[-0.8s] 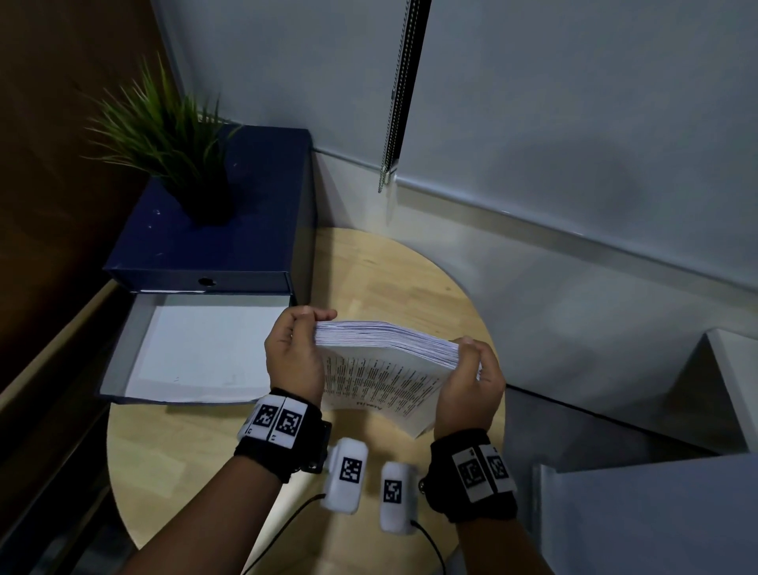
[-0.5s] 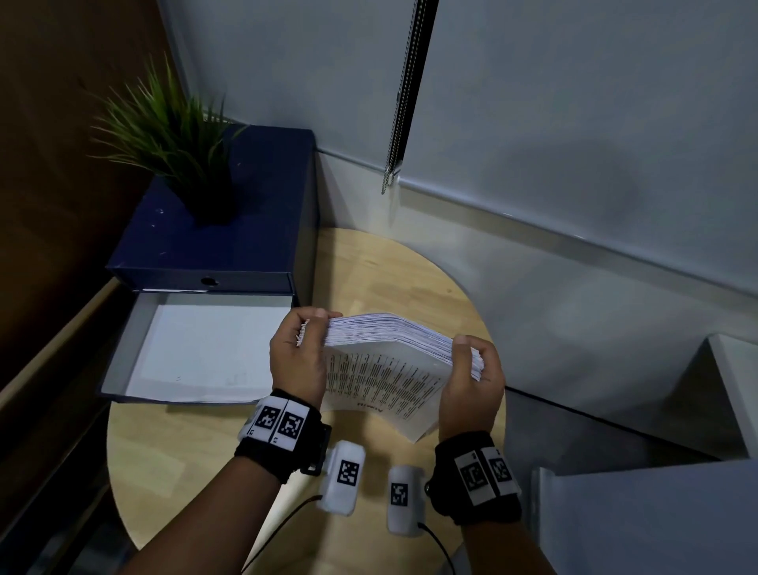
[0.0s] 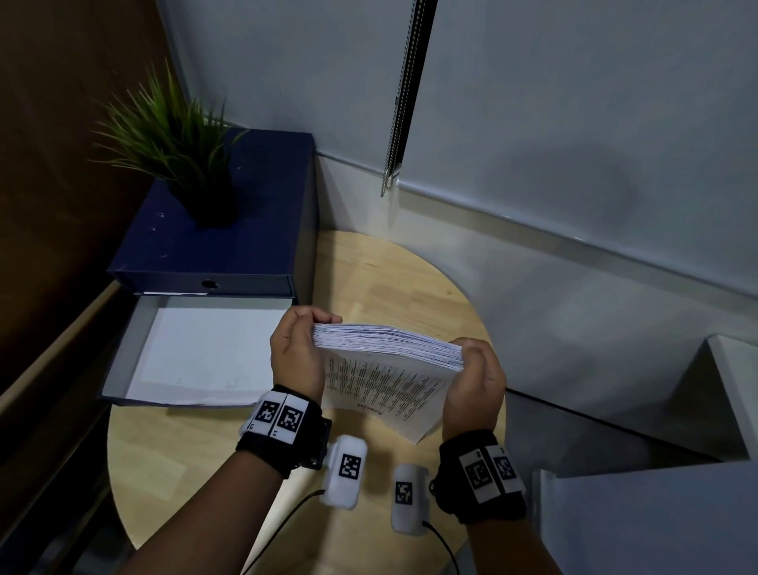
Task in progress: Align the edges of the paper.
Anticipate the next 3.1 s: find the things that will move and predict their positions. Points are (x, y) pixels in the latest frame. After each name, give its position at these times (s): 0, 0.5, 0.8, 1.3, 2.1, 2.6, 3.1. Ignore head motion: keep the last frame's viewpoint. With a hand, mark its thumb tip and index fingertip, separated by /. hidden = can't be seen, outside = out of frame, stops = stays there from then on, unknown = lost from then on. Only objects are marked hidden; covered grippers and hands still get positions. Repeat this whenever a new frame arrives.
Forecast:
left hand: (309, 317)/(329, 324) (300, 291)/(329, 310) (354, 354)/(342, 334) (346, 350)/(330, 331) (313, 321)/(324, 330) (313, 322)/(322, 333) (314, 314)/(323, 328)
right hand: (470, 347)/(453, 348) (443, 360)/(456, 349) (448, 359)/(461, 343) (432, 370)/(443, 354) (460, 358)/(446, 364) (462, 353)/(444, 351) (432, 366)/(443, 357)

